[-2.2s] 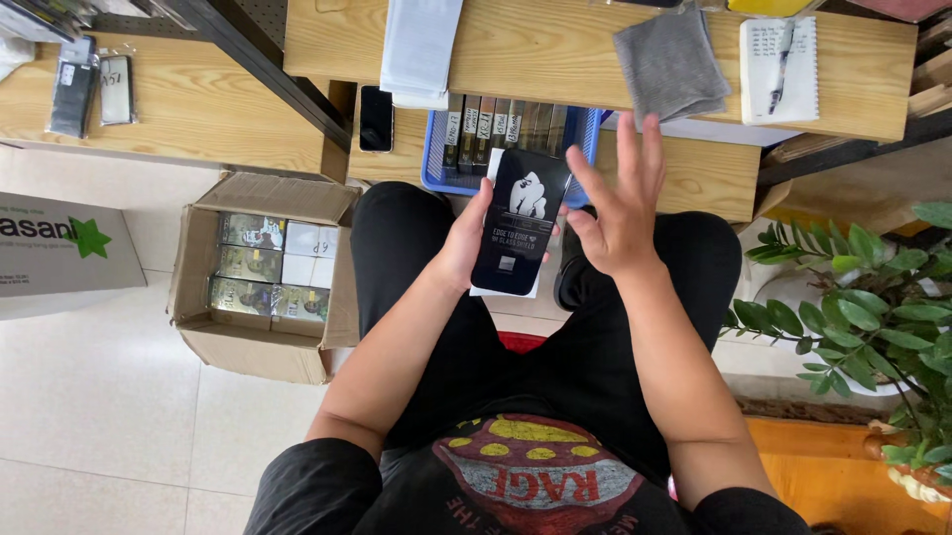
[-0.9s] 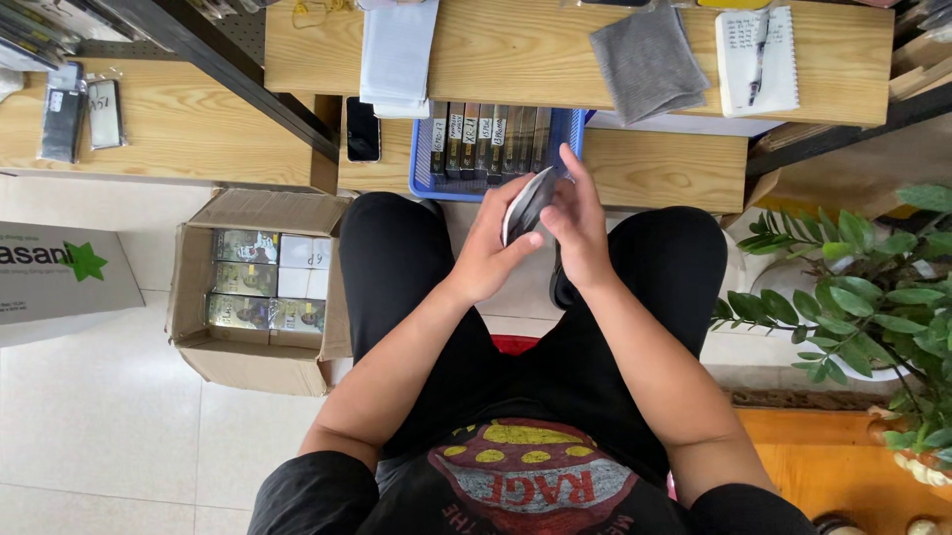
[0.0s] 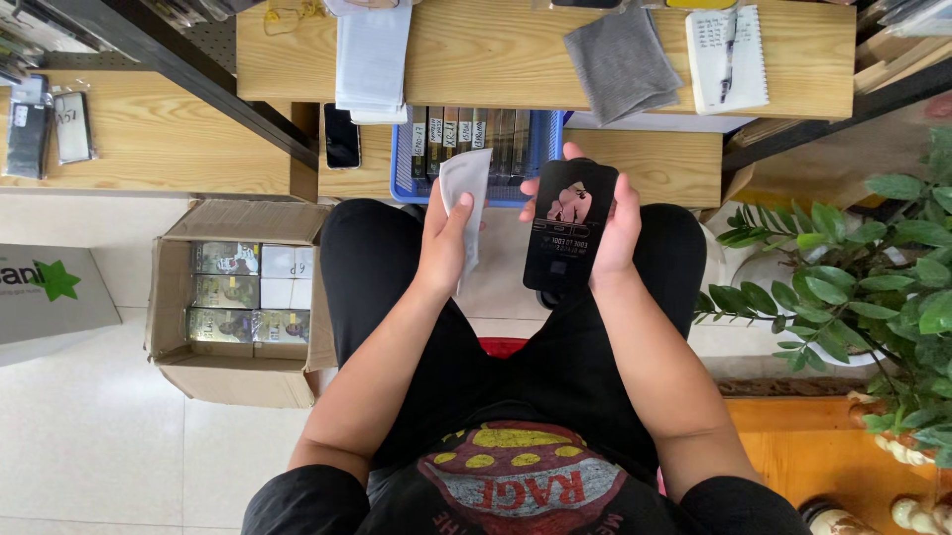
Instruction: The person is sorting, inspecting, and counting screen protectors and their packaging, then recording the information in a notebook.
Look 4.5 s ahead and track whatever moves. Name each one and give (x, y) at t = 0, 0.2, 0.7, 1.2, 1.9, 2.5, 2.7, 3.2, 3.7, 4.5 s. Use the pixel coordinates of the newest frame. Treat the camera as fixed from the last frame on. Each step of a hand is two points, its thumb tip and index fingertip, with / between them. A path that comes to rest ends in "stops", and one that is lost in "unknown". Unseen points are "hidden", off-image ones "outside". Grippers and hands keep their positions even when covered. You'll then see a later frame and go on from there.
black screen protector with gorilla print: (570, 227) (571, 228) (566, 223) (564, 223) (565, 223) (570, 222) (568, 224) (613, 193) (607, 217) (561, 244)
white paper sleeve: (466, 208) (469, 211) (473, 211) (477, 212) (478, 215) (485, 220) (483, 220) (488, 222) (498, 229) (506, 211)
left hand: (467, 195)/(469, 171) (466, 193)/(466, 167) (470, 194)/(473, 173) (475, 196)/(479, 177) (469, 192)/(480, 175) (478, 190)/(500, 200) (472, 188)/(491, 207) (474, 193)/(480, 194) (491, 199)/(490, 209) (489, 213)/(495, 208)
right hand: (627, 182)/(570, 148) (627, 182)/(571, 149) (623, 179)/(565, 148) (621, 177)/(560, 145) (624, 182)/(561, 148) (621, 168)/(563, 145) (613, 163)/(554, 147) (670, 157)/(615, 124) (672, 167)/(611, 131) (592, 222)/(560, 168)

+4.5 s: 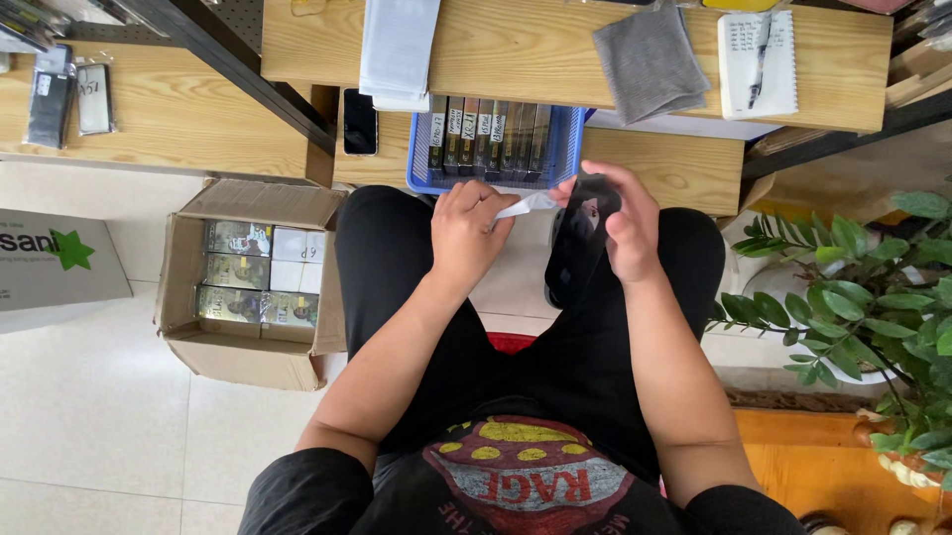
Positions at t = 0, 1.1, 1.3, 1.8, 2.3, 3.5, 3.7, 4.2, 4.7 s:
black screen protector with gorilla print: (582, 241) (584, 234) (604, 234) (551, 267) (590, 164) (595, 179) (595, 177) (579, 167) (537, 201)
white paper sleeve: (527, 205) (538, 215) (531, 225) (502, 231) (508, 216) (521, 221) (521, 221) (527, 216) (530, 233)
left hand: (509, 206)/(516, 202) (520, 224)/(531, 214) (528, 212)/(521, 202) (491, 187)/(497, 189) (519, 204)/(527, 197) (533, 215)/(536, 205) (536, 216)/(538, 205) (539, 216)/(531, 222) (533, 220)/(531, 218)
right hand: (616, 220)/(585, 164) (616, 204)/(601, 157) (661, 178)/(612, 152) (563, 221)/(532, 197) (678, 106)/(654, 93) (664, 128)/(682, 115) (644, 130)/(678, 112) (612, 149)/(622, 107) (587, 198)/(552, 171)

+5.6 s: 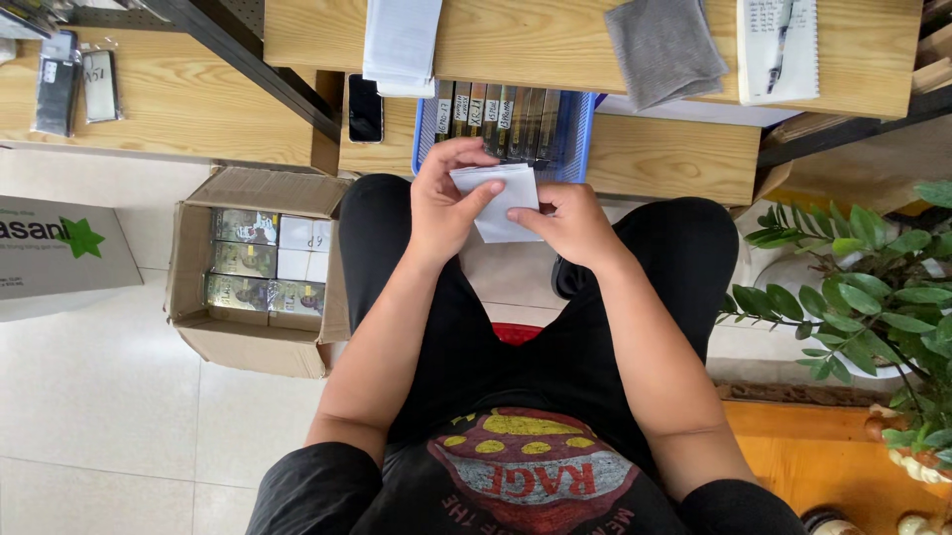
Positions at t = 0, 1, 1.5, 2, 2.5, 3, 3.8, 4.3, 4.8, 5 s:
white paper sleeve: (500, 202) (500, 202) (525, 166) (531, 159) (551, 147) (576, 124) hidden hidden hidden hidden
stack of white sleeves: (402, 36) (402, 36) (407, 12) (395, 13) (390, 16) (553, 120) (431, 247) (462, 253) (520, 93) (520, 103)
left hand: (503, 182)/(479, 139) (481, 156)/(468, 149) (451, 58)/(387, 14) (416, 55)/(364, 6) (419, 68)/(363, 19) (562, 192)/(526, 130) (449, 286)/(390, 236) (474, 282)/(420, 231) (501, 96)/(538, 83) (517, 106)/(527, 88)
right hand: (511, 212)/(522, 218) (506, 212)/(524, 225) (535, 176)/(539, 187) (539, 170)/(542, 182) (556, 154)/(549, 145) (577, 126)/(577, 118) (440, 271)/(460, 221) (461, 260)/(469, 238) (543, 112)/(573, 122) (543, 125)/(567, 135)

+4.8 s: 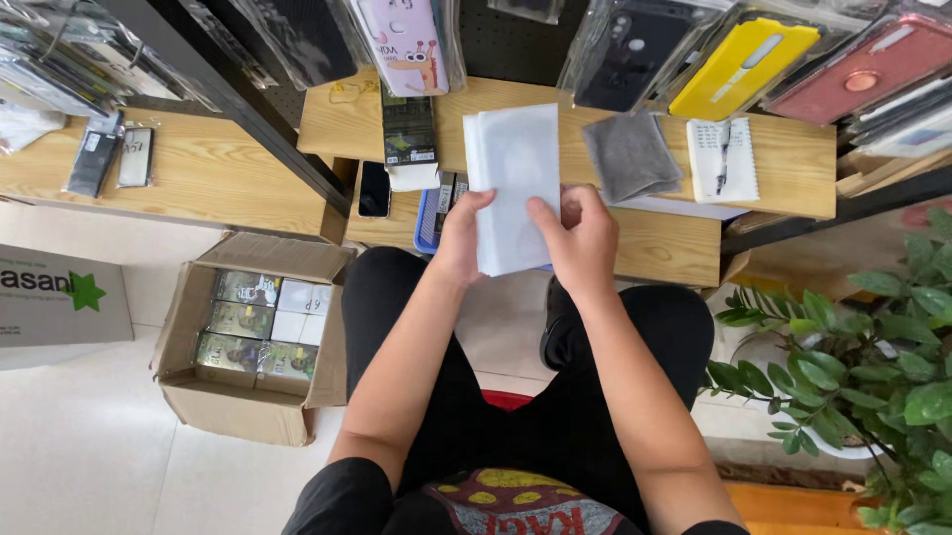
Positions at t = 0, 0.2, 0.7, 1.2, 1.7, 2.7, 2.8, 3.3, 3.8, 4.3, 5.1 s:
stack of white sleeves: (513, 187) (512, 196) (513, 193) (528, 197) (519, 192) (529, 189) (529, 189) (531, 183) (527, 182) (492, 230) (484, 263)
left hand: (498, 188)/(527, 179) (510, 195)/(518, 182) (511, 217)/(512, 195) (504, 208)/(498, 197) (521, 200)/(513, 181) (497, 203)/(500, 193) (504, 203)/(508, 189) (491, 188)/(502, 188) (485, 182)/(494, 178) (488, 250)/(456, 216) (418, 247)/(423, 213)
right hand: (531, 201)/(556, 210) (531, 211)/(552, 219) (581, 186)/(586, 188) (571, 200)/(579, 194) (539, 204)/(544, 196) (575, 187)/(581, 182) (562, 193)/(567, 185) (574, 184)/(585, 175) (558, 193)/(565, 181) (481, 259)/(480, 243) (457, 276)/(470, 252)

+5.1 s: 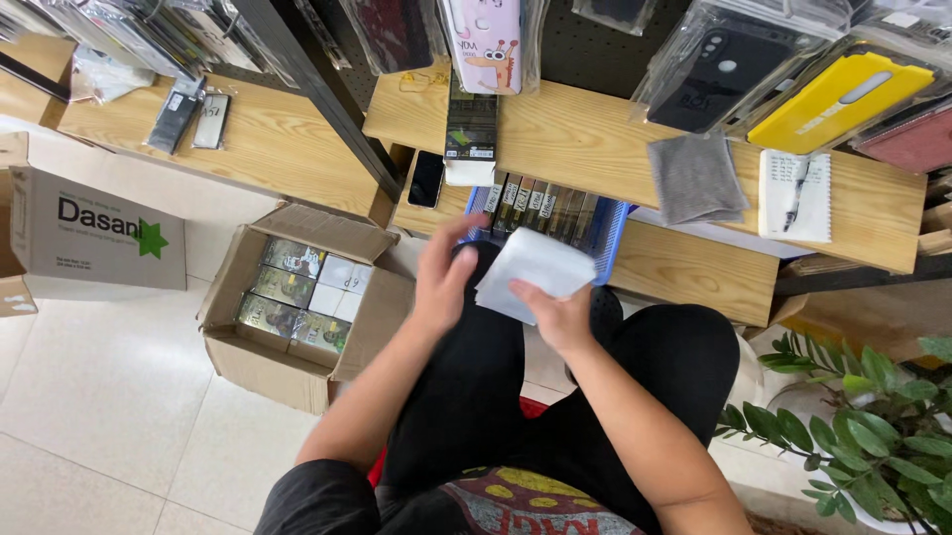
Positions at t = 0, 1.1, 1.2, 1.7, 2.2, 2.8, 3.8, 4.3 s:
stack of white sleeves: (534, 275) (557, 287) (559, 289) (547, 311) (552, 324) (558, 322) (593, 272) (598, 274)
dark screen protector box with white flap: (472, 125) (492, 181) (490, 190) (478, 199) (486, 189) (505, 188) (552, 124) (552, 125)
left hand: (472, 251)/(480, 217) (473, 226)/(466, 202) (480, 240)/(479, 217) (491, 263)/(485, 239) (512, 274)/(508, 247) (509, 271)/(509, 248) (544, 181)/(529, 144) (572, 189)/(570, 171)
right hand: (503, 283)/(520, 261) (528, 292)/(543, 243) (539, 296)/(549, 260) (533, 304)/(533, 284) (537, 308)/(533, 301) (544, 311)/(540, 300) (590, 252)/(592, 250) (599, 251)/(600, 248)

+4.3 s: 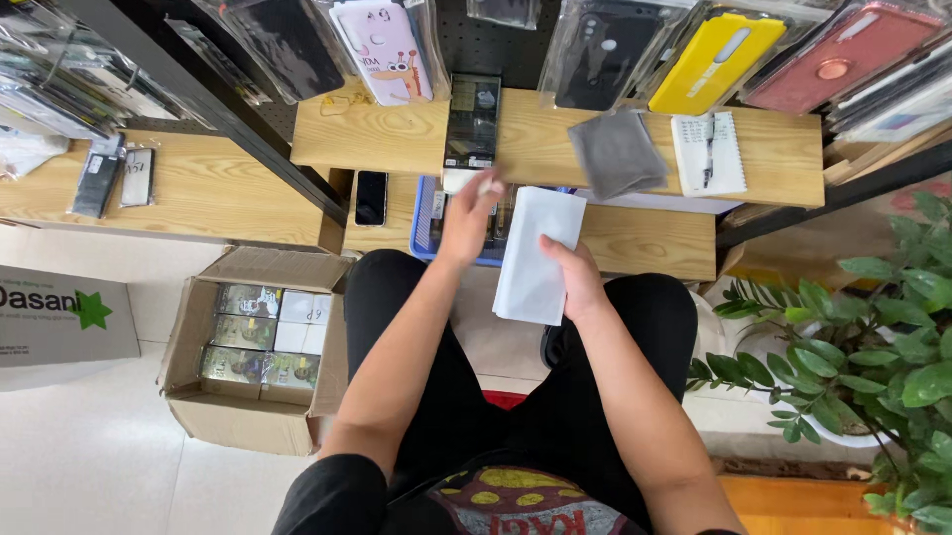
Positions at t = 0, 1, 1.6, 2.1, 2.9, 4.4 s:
stack of white sleeves: (538, 256) (518, 251) (522, 252) (531, 237) (529, 244) (446, 306)
left hand: (498, 180)/(496, 164) (506, 265)/(503, 235) (505, 264)/(503, 240) (490, 257)/(491, 236) (503, 258)/(500, 238) (423, 320)/(402, 271)
right hand: (534, 234)/(536, 231) (536, 234)/(547, 236) (540, 225)/(548, 230) (578, 213)/(580, 219) (564, 221)/(571, 225) (441, 315)/(451, 296)

